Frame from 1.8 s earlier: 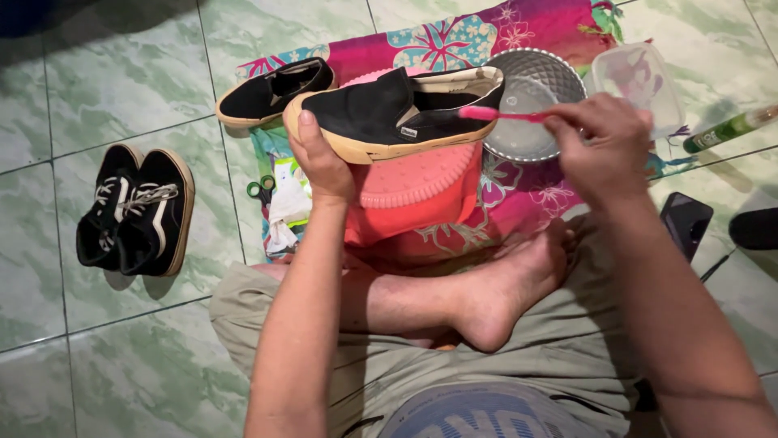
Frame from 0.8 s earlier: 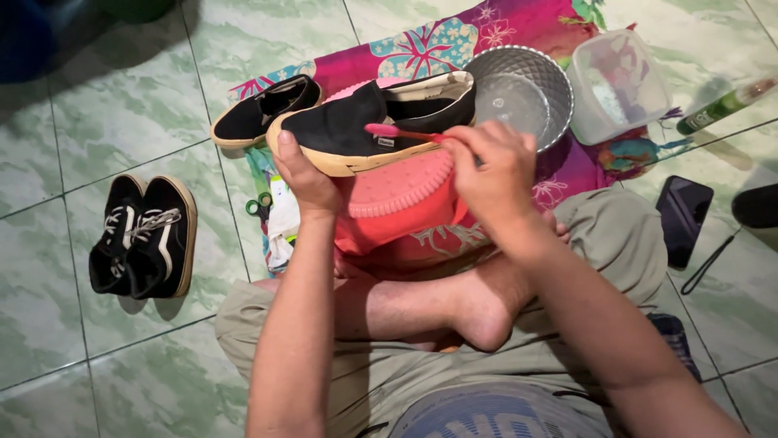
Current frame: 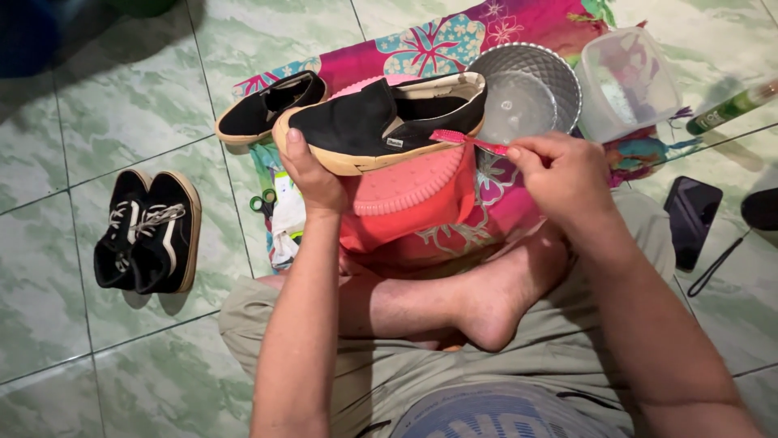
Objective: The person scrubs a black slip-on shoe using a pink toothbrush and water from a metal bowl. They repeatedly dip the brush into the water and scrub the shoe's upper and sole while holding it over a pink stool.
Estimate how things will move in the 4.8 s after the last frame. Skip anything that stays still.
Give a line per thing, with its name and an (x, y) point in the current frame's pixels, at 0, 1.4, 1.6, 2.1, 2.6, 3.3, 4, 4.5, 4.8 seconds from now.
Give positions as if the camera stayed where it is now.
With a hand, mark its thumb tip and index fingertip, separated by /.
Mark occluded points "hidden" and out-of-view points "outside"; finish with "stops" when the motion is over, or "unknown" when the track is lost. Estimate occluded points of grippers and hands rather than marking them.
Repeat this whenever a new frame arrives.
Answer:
black slip-on shoe: (379, 125) (378, 127) (379, 127) (378, 123) (379, 118) (388, 120) (364, 140) stops
pink toothbrush: (479, 144) (427, 149) (473, 144) (472, 134) (453, 134) (475, 108) (474, 150) (483, 158) (475, 159)
left hand: (288, 126)/(310, 106) (291, 131)/(307, 111) (292, 126)/(312, 108) (287, 120)/(313, 113) (292, 115)/(326, 111) (303, 109)/(340, 100) (281, 88)/(320, 94) (286, 93)/(316, 98) (284, 92)/(312, 97)
right hand: (511, 148)/(510, 146) (451, 151)/(451, 147) (496, 150)/(498, 145) (489, 135)/(492, 132) (475, 132)/(478, 130) (488, 142)/(478, 140) (489, 182)/(493, 166) (498, 183)/(496, 172) (490, 181)/(488, 172)

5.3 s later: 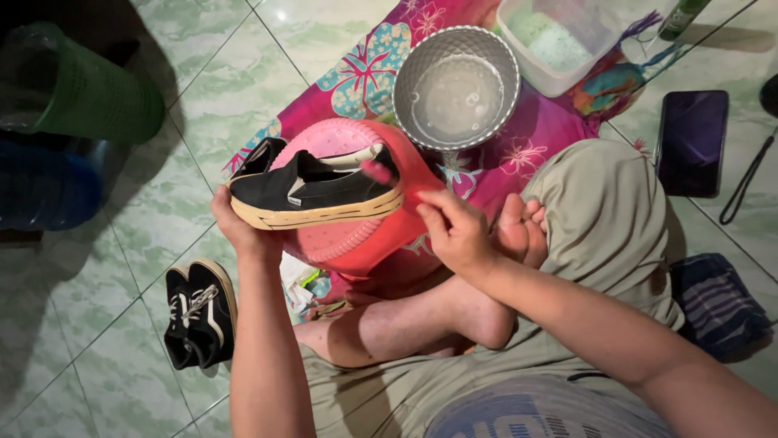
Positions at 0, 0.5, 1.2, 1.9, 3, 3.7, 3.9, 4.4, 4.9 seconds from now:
black slip-on shoe: (316, 191) (317, 186) (319, 186) (316, 188) (305, 187) (302, 186) (298, 185) (300, 179) (301, 178)
pink toothbrush: (402, 189) (396, 182) (382, 194) (460, 101) (491, 112) (406, 166) (398, 170) (366, 181) (383, 165)
left hand: (221, 185)/(248, 178) (224, 188)/(248, 181) (219, 188)/(250, 178) (210, 185)/(242, 176) (205, 190)/(236, 182) (203, 190)/(234, 181) (202, 190)/(233, 178) (204, 190)/(234, 177) (209, 191)/(236, 178)
right hand: (421, 202)/(417, 192) (422, 202)/(414, 188) (418, 205)/(399, 200) (478, 133)/(470, 111) (507, 131)/(511, 125) (423, 190)/(413, 179) (414, 194)/(409, 181) (389, 200)/(383, 184) (401, 184)/(396, 172)

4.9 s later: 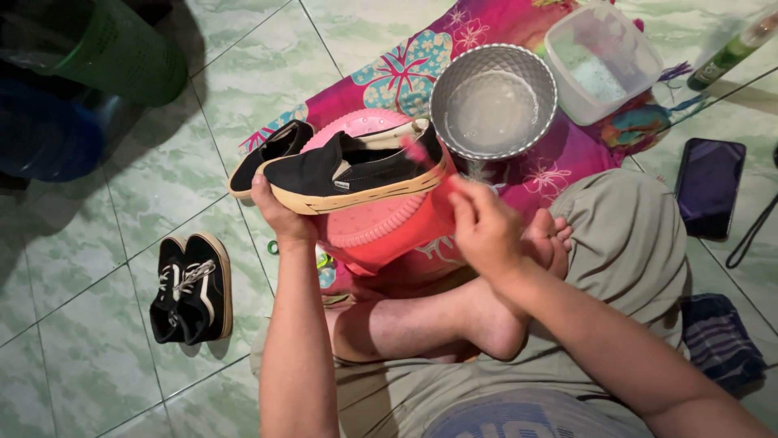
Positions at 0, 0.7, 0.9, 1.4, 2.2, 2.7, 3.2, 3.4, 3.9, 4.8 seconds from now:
pink toothbrush: (439, 172) (413, 180) (368, 200) (376, 204) (417, 185) (429, 182) (454, 152) (449, 149) (444, 152) (443, 176)
right hand: (454, 193)/(452, 181) (436, 209)/(428, 194) (400, 225)/(383, 210) (417, 232)/(393, 215) (460, 204)/(438, 193) (458, 200)/(446, 188) (475, 173)/(465, 163) (469, 168)/(460, 159) (463, 173)/(454, 165) (466, 181)/(464, 172)

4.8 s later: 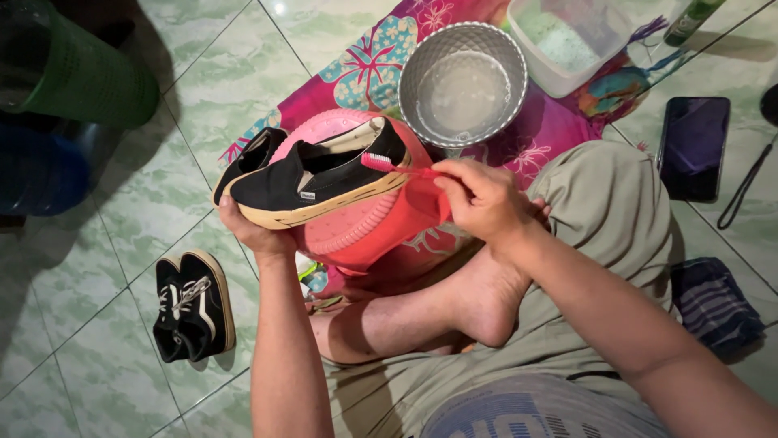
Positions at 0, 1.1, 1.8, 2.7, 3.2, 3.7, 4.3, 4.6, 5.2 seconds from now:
pink toothbrush: (410, 172) (397, 174) (405, 170) (362, 198) (361, 207) (410, 168) (419, 139) (412, 165) (407, 169)
right hand: (435, 174)/(430, 165) (429, 148)/(422, 163) (436, 152)/(441, 157) (403, 217)/(379, 199) (393, 228)/(377, 214) (432, 182)/(418, 166) (444, 158)/(433, 150) (438, 176)/(423, 161) (434, 182)/(435, 162)

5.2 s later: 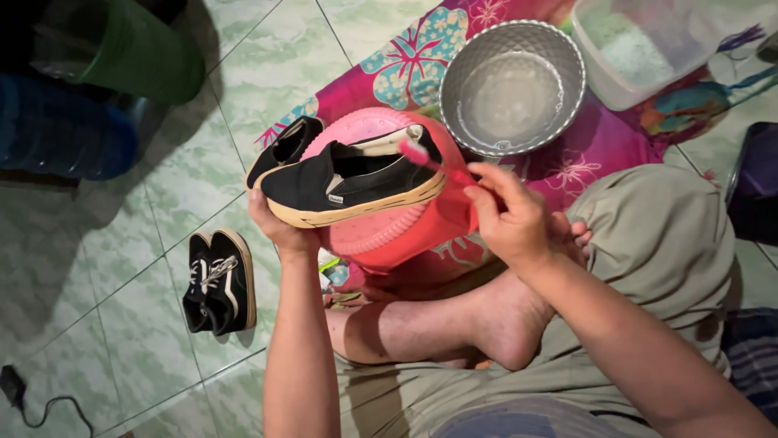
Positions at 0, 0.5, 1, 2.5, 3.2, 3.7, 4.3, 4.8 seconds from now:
black slip-on shoe: (350, 181) (347, 183) (349, 185) (340, 172) (363, 161) stops
pink toothbrush: (442, 169) (445, 170) (417, 206) (423, 176) (448, 188) (398, 194) (398, 180) (389, 185)
left hand: (250, 185)/(283, 164) (246, 183)/(276, 161) (244, 186)/(281, 163) (247, 180)/(276, 162) (270, 173)/(291, 157) stops
right hand: (470, 185)/(473, 164) (479, 186)/(467, 182) (455, 208)/(443, 210) (458, 201)/(445, 186) (502, 210)/(476, 194) (439, 204)/(413, 197) (433, 187)/(417, 180) (419, 189)/(406, 183)

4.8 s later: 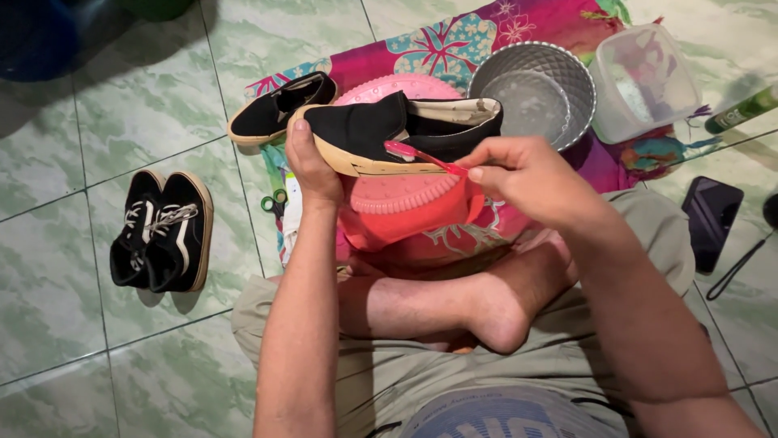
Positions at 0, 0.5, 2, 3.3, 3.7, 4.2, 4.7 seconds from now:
pink toothbrush: (435, 162) (467, 167) (510, 126) (466, 166) (489, 165) (445, 165) (418, 166)
left hand: (299, 122)/(323, 117) (296, 123)/(321, 121) (297, 121)/(326, 113) (289, 111)/(327, 109) (290, 110)/(326, 108) (295, 115)/(328, 108) (292, 119)/(324, 108)
right hand: (465, 171)/(451, 164) (509, 182)/(495, 173) (529, 155)/(521, 143) (493, 182)/(486, 173) (516, 177)/(509, 175) (481, 168)/(470, 174) (449, 190)/(440, 179)

